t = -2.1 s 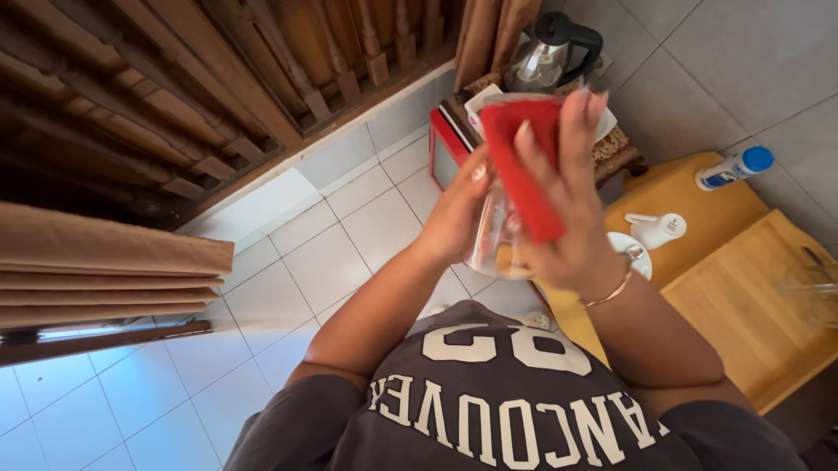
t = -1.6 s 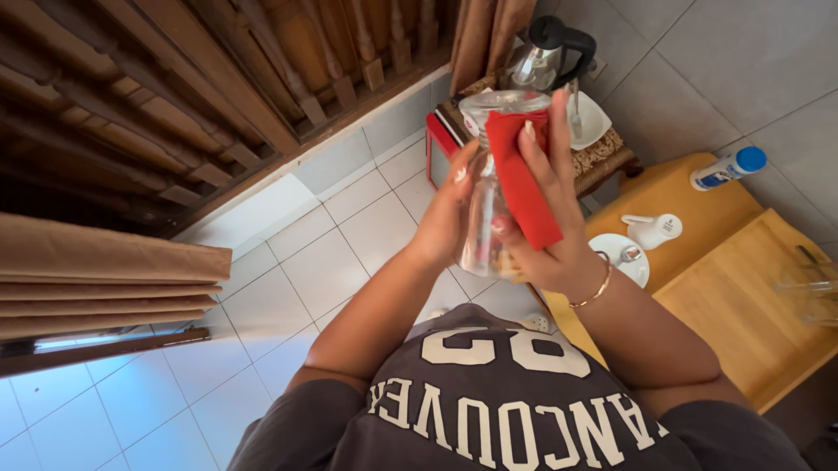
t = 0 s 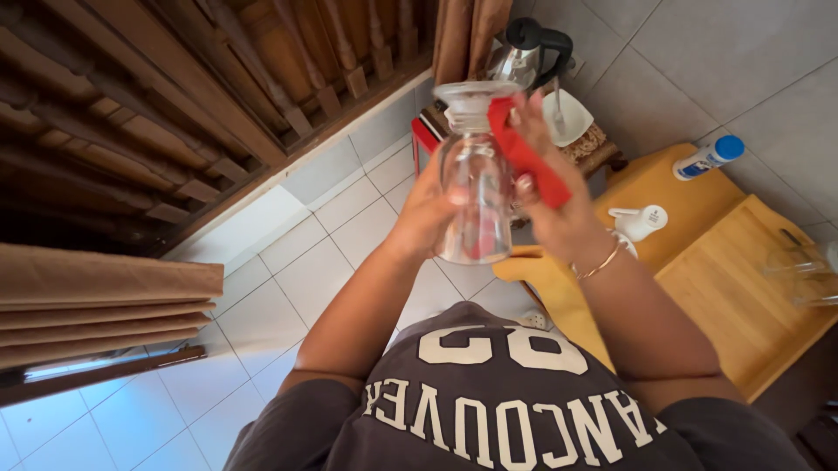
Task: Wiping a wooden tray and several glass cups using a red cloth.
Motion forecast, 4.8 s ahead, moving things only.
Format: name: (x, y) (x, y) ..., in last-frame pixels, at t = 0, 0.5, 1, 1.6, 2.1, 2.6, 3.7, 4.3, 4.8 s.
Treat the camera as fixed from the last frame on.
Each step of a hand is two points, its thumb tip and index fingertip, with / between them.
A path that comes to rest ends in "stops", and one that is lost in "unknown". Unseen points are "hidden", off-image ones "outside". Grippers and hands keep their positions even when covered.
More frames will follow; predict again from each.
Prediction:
clear footed glass mug: (475, 177) (450, 156) (418, 131) (449, 160) (436, 165) (431, 167) (494, 183) (519, 173) (500, 140)
red cloth: (524, 150) (513, 178) (543, 153) (508, 171) (493, 211) (468, 206) (522, 177) (534, 165) (533, 155)
left hand: (449, 178)/(472, 136) (479, 193)/(439, 120) (421, 166)/(410, 105) (465, 148)/(445, 117) (417, 130)/(454, 115) (417, 141)/(455, 99) (469, 144)/(465, 104) (465, 157)/(490, 124) (516, 175)/(489, 120)
right hand: (513, 177)/(506, 116) (506, 192)/(496, 145) (575, 152)/(550, 131) (506, 198)/(511, 162) (515, 236)/(496, 197) (473, 256)/(466, 198) (491, 201)/(505, 133) (505, 206)/(527, 128) (525, 169)/(548, 114)

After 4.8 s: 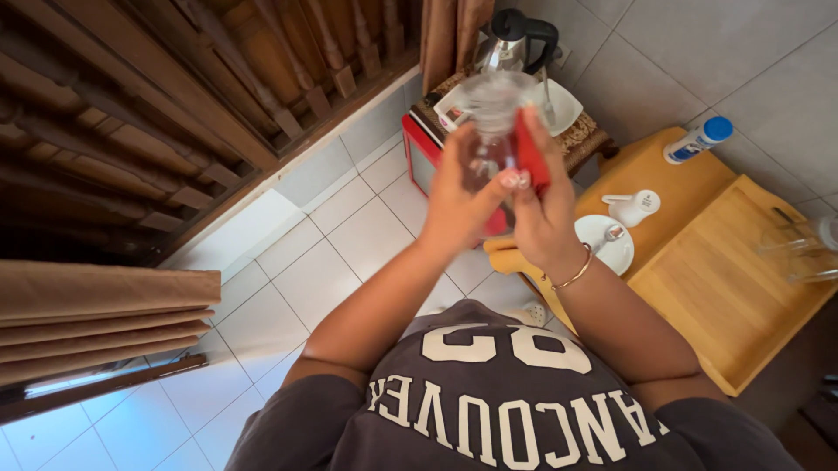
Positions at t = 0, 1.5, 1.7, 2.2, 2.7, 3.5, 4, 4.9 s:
clear footed glass mug: (492, 141) (496, 107) (461, 130) (504, 140) (637, 107) outside outside outside
red cloth: (526, 154) (501, 161) (475, 171) (505, 173) (528, 179) (645, 170) (700, 231) (786, 269)
left hand: (511, 175)/(481, 121) (472, 121)/(461, 78) (433, 110)/(429, 84) (473, 166)/(482, 74) (518, 181)/(525, 108) (644, 166)/(653, 103) (707, 196)/(730, 135) (701, 209)/(733, 179)
right hand: (519, 169)/(539, 112) (506, 191)/(514, 153) (470, 215)/(478, 172) (527, 219)/(503, 172) (537, 230)/(534, 169) (674, 211)/(665, 155) (705, 229)/(714, 204) (790, 272)/(798, 277)

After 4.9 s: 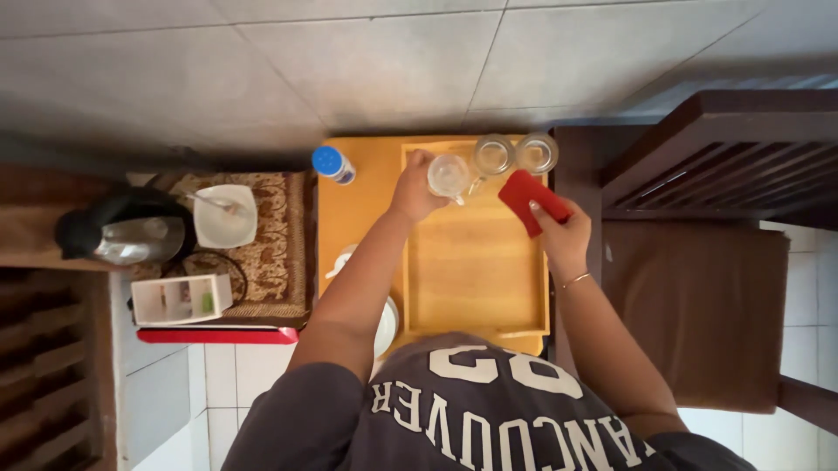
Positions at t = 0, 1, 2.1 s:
clear footed glass mug: (448, 177) (488, 123) (488, 123)
red cloth: (532, 201) (496, 208) (401, 203)
left hand: (452, 199)/(447, 166) (443, 201)/(432, 171) (397, 222)/(384, 209)
right hand: (534, 203)/(543, 199) (507, 208)/(512, 201) (425, 258)/(435, 230)

